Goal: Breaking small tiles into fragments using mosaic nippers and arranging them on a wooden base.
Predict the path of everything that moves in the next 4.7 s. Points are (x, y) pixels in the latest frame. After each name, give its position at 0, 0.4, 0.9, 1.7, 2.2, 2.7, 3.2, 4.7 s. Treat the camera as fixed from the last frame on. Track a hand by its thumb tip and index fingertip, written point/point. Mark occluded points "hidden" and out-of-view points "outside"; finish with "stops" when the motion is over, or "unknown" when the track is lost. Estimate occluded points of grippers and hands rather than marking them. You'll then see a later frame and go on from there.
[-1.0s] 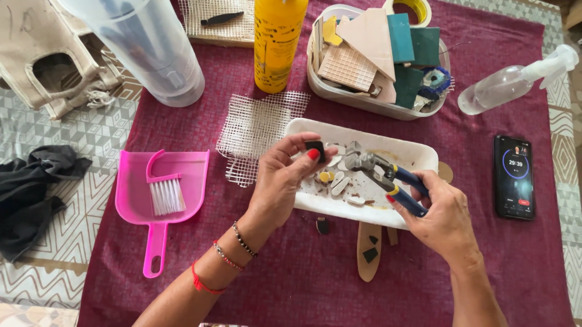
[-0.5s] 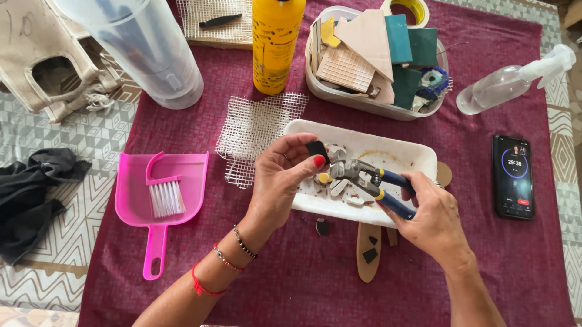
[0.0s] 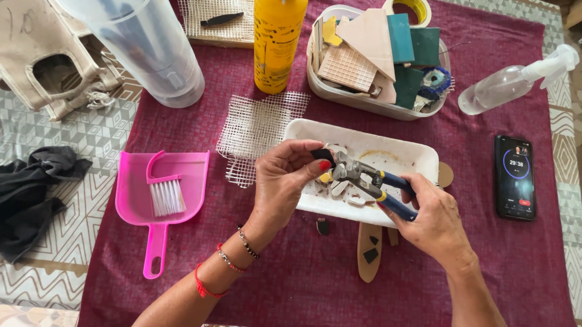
small black tile piece: (323, 157) (321, 153) (326, 151) (334, 157) (334, 158) (334, 161) (332, 158) (326, 155)
right hand: (381, 206)/(396, 186) (381, 207)/(395, 198) (388, 204)/(404, 180) (379, 210)/(392, 181) (379, 211)/(391, 188) (380, 208)/(390, 191) (389, 207)/(399, 189) (391, 207)/(402, 179)

